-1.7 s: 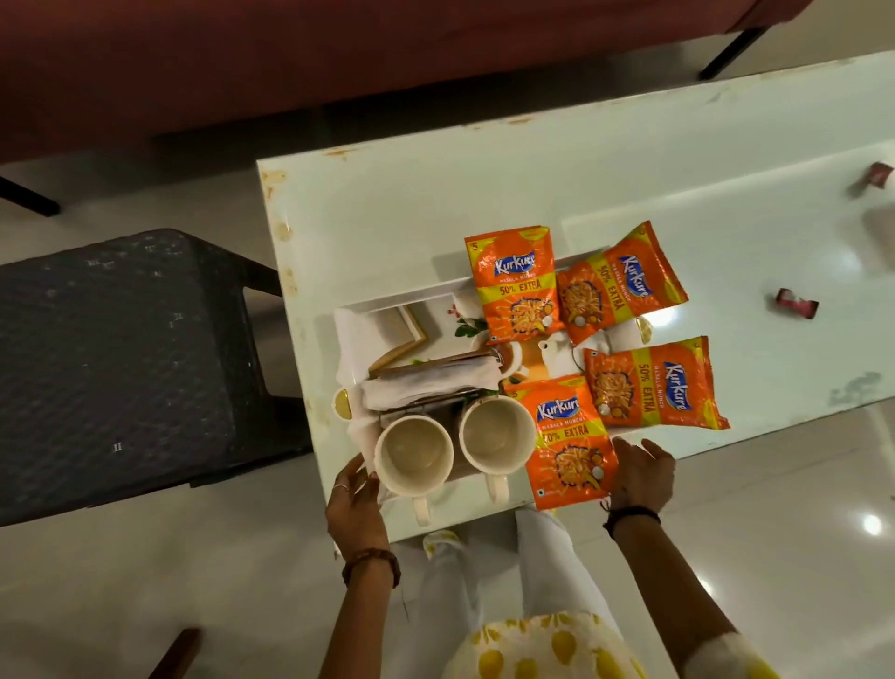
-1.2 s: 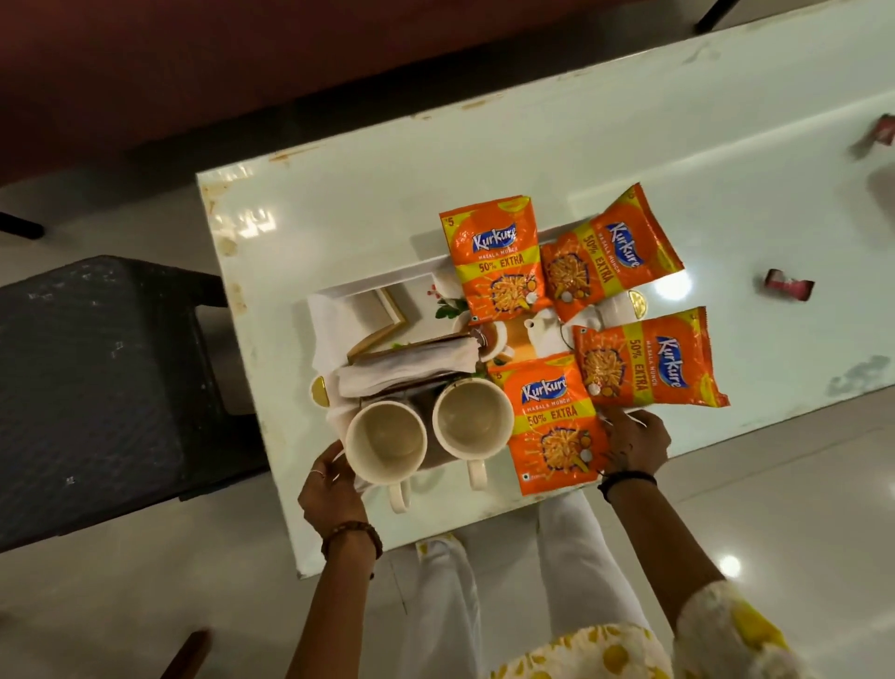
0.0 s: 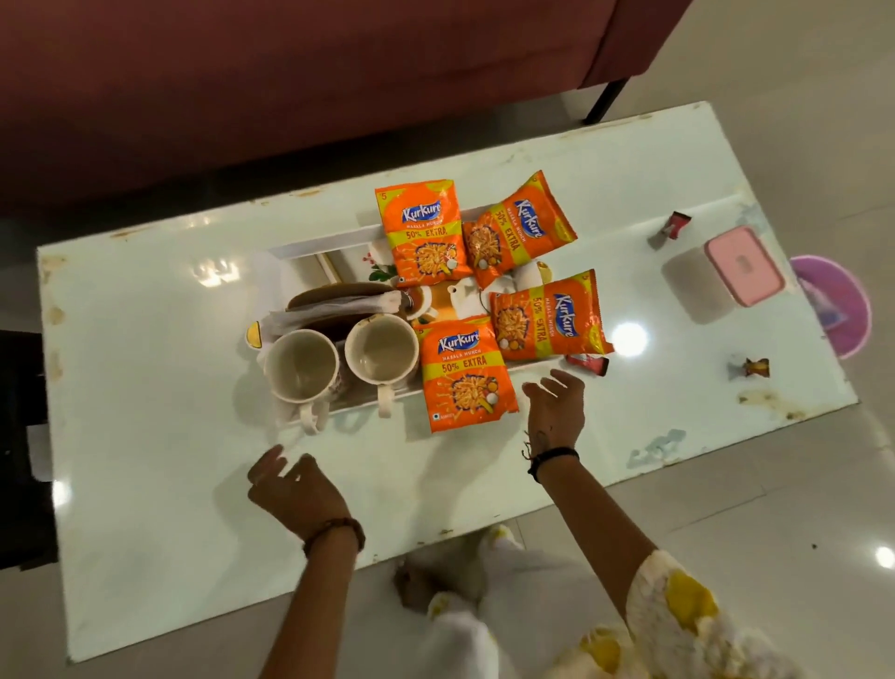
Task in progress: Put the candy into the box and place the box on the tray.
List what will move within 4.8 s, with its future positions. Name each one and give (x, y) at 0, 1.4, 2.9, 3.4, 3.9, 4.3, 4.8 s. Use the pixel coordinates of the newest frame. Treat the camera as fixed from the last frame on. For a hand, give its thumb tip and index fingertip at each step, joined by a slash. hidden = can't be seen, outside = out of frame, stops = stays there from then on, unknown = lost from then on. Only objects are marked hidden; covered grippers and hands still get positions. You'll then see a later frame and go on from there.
clear plastic box: (724, 276) (727, 300) (646, 394) (656, 394) (667, 394) (691, 388) (703, 373)
pink box lid: (744, 266) (749, 263) (666, 316) stops
red wrapped candy: (589, 364) (589, 364) (589, 364) (628, 366) (672, 368) (696, 373) (673, 375)
red wrapped candy: (675, 224) (675, 224) (677, 358) (671, 371) (665, 383) (693, 377) (714, 360)
gold-brown wrapped candy: (757, 368) (757, 368) (757, 368) (757, 368) (757, 368) (749, 366) (708, 381)
left hand: (310, 461)/(289, 440) (768, 263)/(725, 275) (609, 362)/(655, 363) unknown
right hand: (527, 387)/(547, 377) (767, 275)/(724, 271) (678, 349)/(668, 350) (582, 340)/(581, 332) (686, 375)/(662, 366) (759, 374)/(744, 358) (717, 358)/(711, 349)

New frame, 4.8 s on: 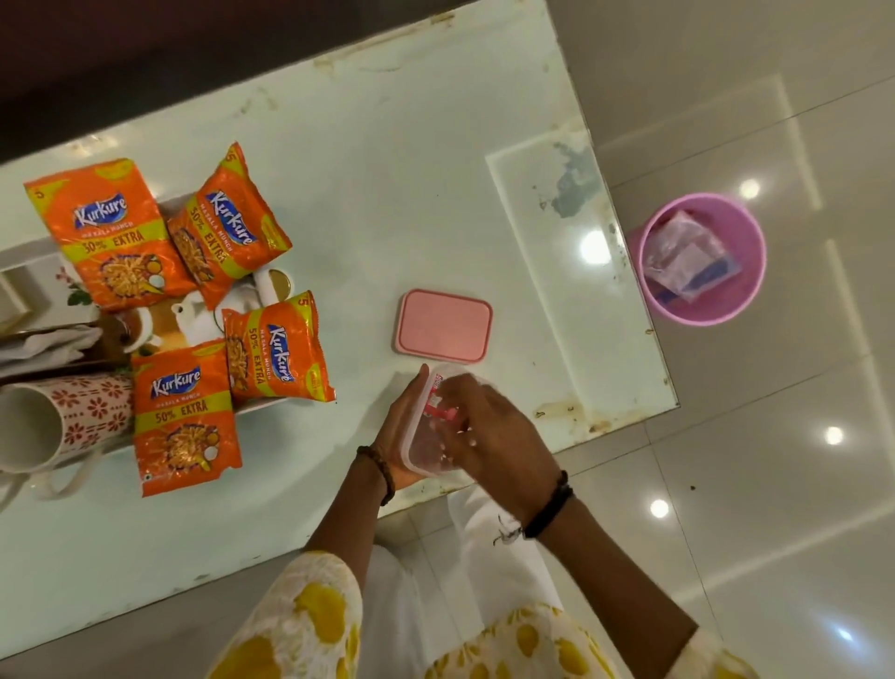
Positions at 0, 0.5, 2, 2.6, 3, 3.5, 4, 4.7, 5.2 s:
white printed serving tray: (98, 336) (98, 336) (98, 336) (98, 336) (98, 336) (98, 336) (98, 336) (192, 335) (203, 339)
brown holder with white tissues: (49, 350) (49, 350) (49, 350) (49, 350) (49, 350) (49, 350) (49, 350) (122, 360) (130, 360)
white mug with red flowers: outside outside outside outside outside outside outside (70, 447) (78, 447)
white mug with red flowers: (53, 421) (53, 421) (53, 421) (53, 421) (53, 421) (53, 421) (53, 421) (169, 409) (176, 412)
orange Kurkure snack packet: (109, 235) (109, 235) (109, 235) (109, 235) (109, 235) (109, 235) (109, 235) (187, 234) (204, 238)
orange Kurkure snack packet: (227, 227) (227, 227) (227, 227) (227, 227) (227, 227) (227, 227) (227, 227) (266, 224) (288, 231)
orange Kurkure snack packet: (275, 351) (275, 351) (275, 351) (275, 351) (275, 351) (275, 351) (275, 351) (311, 342) (330, 352)
orange Kurkure snack packet: (185, 417) (185, 417) (185, 417) (185, 417) (185, 417) (185, 417) (185, 417) (249, 413) (262, 419)
clear plastic box: (435, 423) (411, 436) (384, 350) outside outside (6, 312) (5, 316) (88, 317) (100, 317)
pink box lid: (443, 326) (425, 313) (399, 324) outside outside outside outside (76, 302) (90, 302)
red wrapped candy: (441, 402) (418, 404) hidden hidden hidden hidden hidden hidden hidden
red wrapped candy: (439, 412) (398, 423) hidden hidden hidden hidden hidden hidden hidden
gold-brown wrapped candy: (488, 403) (419, 433) hidden hidden hidden hidden hidden hidden hidden
left hand: (432, 389)/(466, 404) (381, 391)/(429, 391) (330, 305)/(366, 284) outside outside outside outside (62, 494)/(54, 465) (66, 488)/(54, 462)
right hand: (437, 413)/(440, 397) (429, 340)/(420, 296) (365, 426)/(372, 311) outside outside (32, 316)/outside (173, 381)/(207, 398) (350, 391)/(345, 381) (362, 390)/(373, 366)

